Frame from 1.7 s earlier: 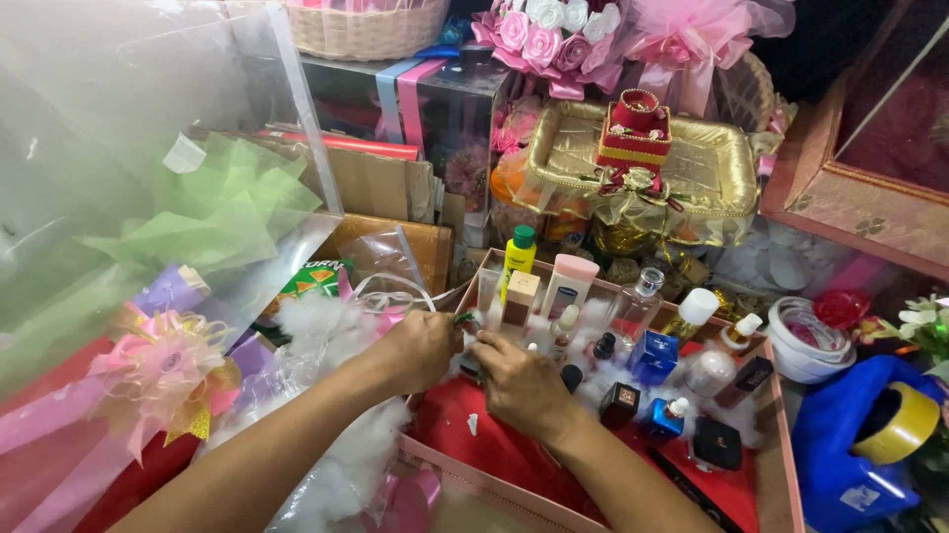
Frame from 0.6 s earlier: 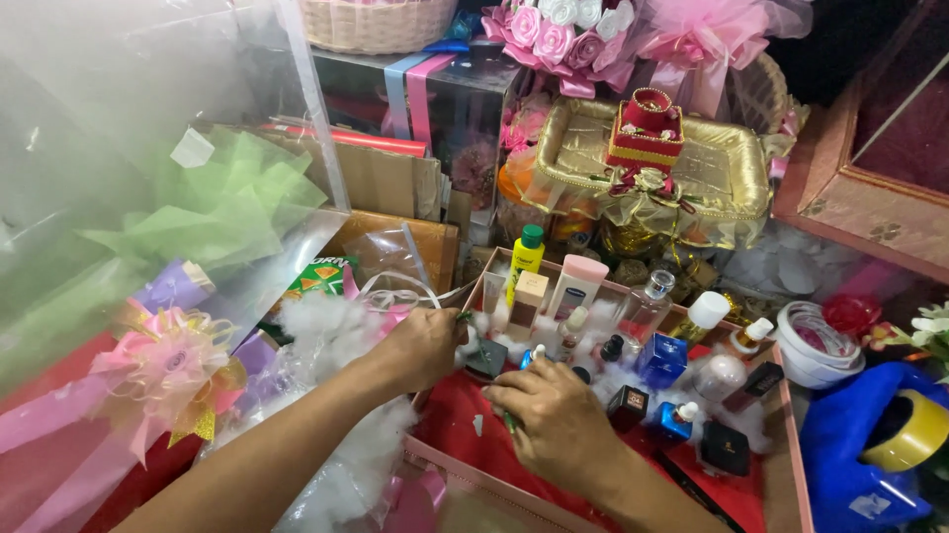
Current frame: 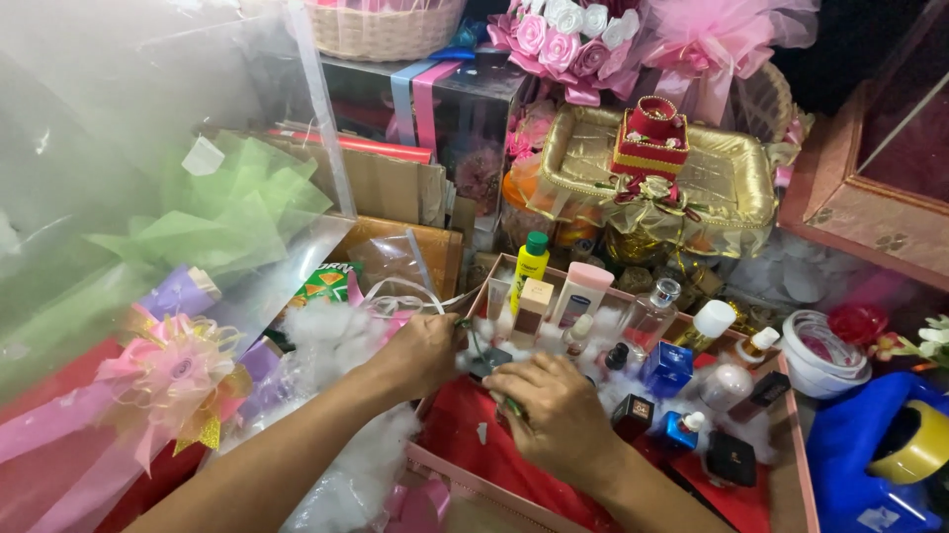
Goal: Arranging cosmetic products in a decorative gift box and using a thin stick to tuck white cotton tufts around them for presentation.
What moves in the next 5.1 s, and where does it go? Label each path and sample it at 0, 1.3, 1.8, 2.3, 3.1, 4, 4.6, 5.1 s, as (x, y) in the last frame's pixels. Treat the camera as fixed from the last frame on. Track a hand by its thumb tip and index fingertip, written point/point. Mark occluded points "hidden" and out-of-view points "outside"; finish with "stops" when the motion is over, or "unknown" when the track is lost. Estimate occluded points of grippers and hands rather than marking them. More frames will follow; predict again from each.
thin green stick: (466, 329) (466, 326) (468, 326) (468, 328) (479, 286) (480, 305) (512, 267) (514, 282)
thin green stick: (504, 397) (480, 365) (520, 341) (503, 373) (477, 422) (483, 383) hidden hidden
white cotton tuft: (476, 342) (481, 332) (485, 335) (477, 350) (492, 366) stops
left hand: (455, 352)/(451, 346) (441, 348)/(447, 357) (448, 348)/(457, 347) (445, 348)/(448, 363) (446, 313)/(460, 327) (473, 299)/(454, 318) (487, 295)/(483, 301) (482, 314)/(480, 324)
right hand: (499, 398)/(488, 381) (488, 364)/(478, 357) (526, 344)/(517, 337) (495, 345)/(482, 341) (484, 403)/(468, 385) (509, 407)/(489, 400) (491, 426)/(475, 395) (499, 419)/(481, 391)

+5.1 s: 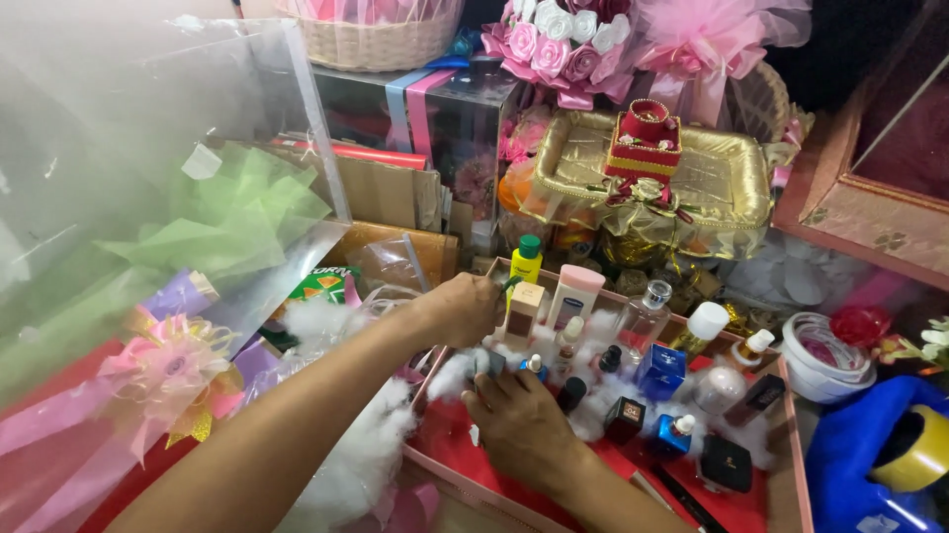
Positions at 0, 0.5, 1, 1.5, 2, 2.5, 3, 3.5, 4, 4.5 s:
thin green stick: (506, 286) (487, 278) (483, 280) (464, 236) (477, 267) (480, 270) (463, 245) (460, 339) (466, 278) (470, 281)
thin green stick: hidden hidden hidden (479, 370) (479, 369) (480, 370) (479, 369) (479, 366) (506, 371) (520, 356)
white cotton tuft: (452, 375) (452, 375) (452, 375) (452, 375) (452, 375) (452, 375) (452, 375) (451, 363) (460, 341) (458, 339)
left hand: (474, 317)/(473, 327) (464, 304)/(475, 311) (467, 303)/(475, 300) (467, 249)/(459, 266) (468, 279)/(468, 287) (472, 286)/(474, 288) (456, 258)/(453, 267) (452, 309)/(459, 305) (451, 297)/(456, 304) (448, 299)/(458, 302)
right hand: (486, 421)/(468, 393) (492, 407)/(465, 395) (491, 404)/(471, 393) (486, 409)/(473, 385) (491, 399)/(474, 386) (487, 404)/(475, 387) (493, 402)/(473, 385) (496, 397)/(473, 383) (505, 378)/(494, 364) (520, 363)/(509, 355)

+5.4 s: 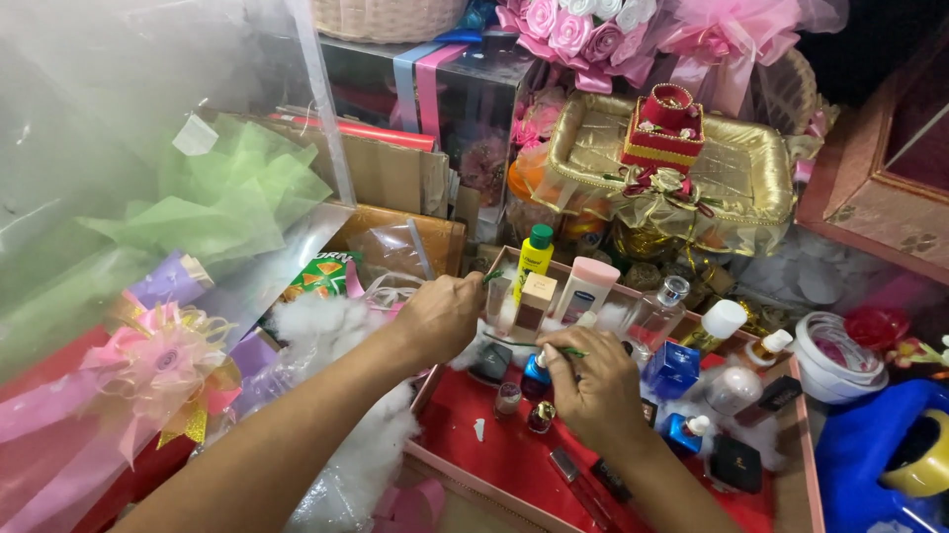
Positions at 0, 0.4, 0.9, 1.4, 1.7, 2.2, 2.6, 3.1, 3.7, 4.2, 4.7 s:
thin green stick: (488, 278) (489, 275) (493, 282) (490, 283) (488, 292) stops
thin green stick: (537, 346) (523, 352) (537, 345) (525, 350) (520, 354) (537, 341) (524, 352) (522, 365) (529, 350) (545, 350) (527, 349)
left hand: (458, 304)/(471, 304) (463, 300)/(470, 302) (463, 306)/(475, 308) (464, 304)/(472, 308) (461, 313)/(469, 322) stops
right hand: (548, 350)/(540, 348) (520, 361)/(514, 348) (547, 350)/(540, 350) (522, 355)/(515, 345) (519, 360)/(512, 350) (545, 346)/(538, 342) (524, 360)/(518, 350) (520, 371)/(514, 362) (533, 358)/(527, 347) (559, 351)/(555, 351) (533, 358)/(527, 350)

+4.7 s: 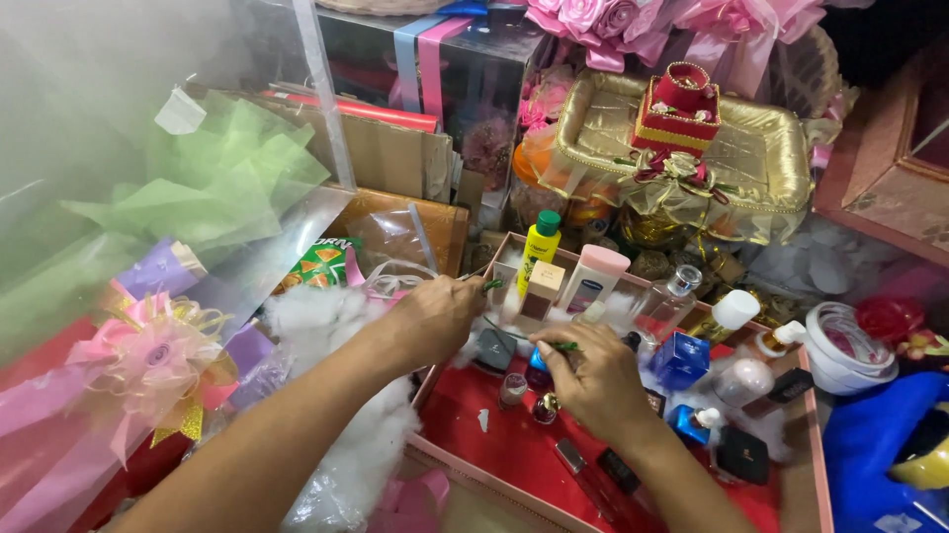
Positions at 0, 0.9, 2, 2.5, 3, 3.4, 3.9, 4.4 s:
thin green stick: (488, 286) (491, 286) (494, 260) (496, 274) (486, 272) stops
thin green stick: (534, 341) (549, 326) (529, 341) (535, 341) (546, 340) (531, 362) (532, 377) (566, 383)
left hand: (456, 306)/(473, 312) (470, 311)/(472, 309) (467, 288)/(476, 284) (470, 296)/(482, 294) (464, 291)/(472, 296) (476, 289)/(475, 293) (474, 290)/(475, 293) (467, 288)/(474, 293)
right hand: (541, 350)/(534, 341) (565, 328)/(553, 326) (527, 343)/(522, 340) (530, 343)/(524, 340) (548, 344)/(539, 343) (520, 366)/(517, 371) (516, 381)/(514, 395) (551, 386)/(541, 376)

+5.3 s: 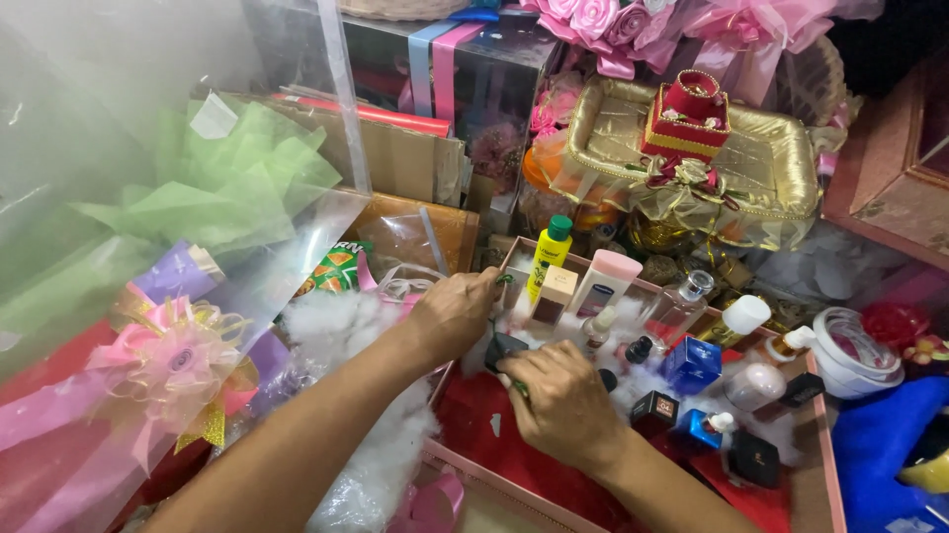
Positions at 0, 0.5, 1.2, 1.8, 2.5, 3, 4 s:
thin green stick: (501, 280) (500, 280) (501, 280) (503, 280) (500, 279) (507, 248) (537, 206)
thin green stick: (513, 379) (503, 368) (532, 335) (524, 342) (526, 357) (539, 343) (555, 355)
left hand: (489, 291)/(489, 297) (487, 290)/(489, 296) (488, 292)/(490, 296) (492, 288)/(490, 293) (482, 291)/(490, 297) (495, 265)/(491, 266) (522, 216)/(542, 204)
right hand: (504, 376)/(499, 369) (501, 366)/(502, 369) (538, 353)/(526, 338) (533, 356)/(529, 355) (532, 373)/(522, 361) (546, 356)/(540, 349) (557, 364)/(552, 359)

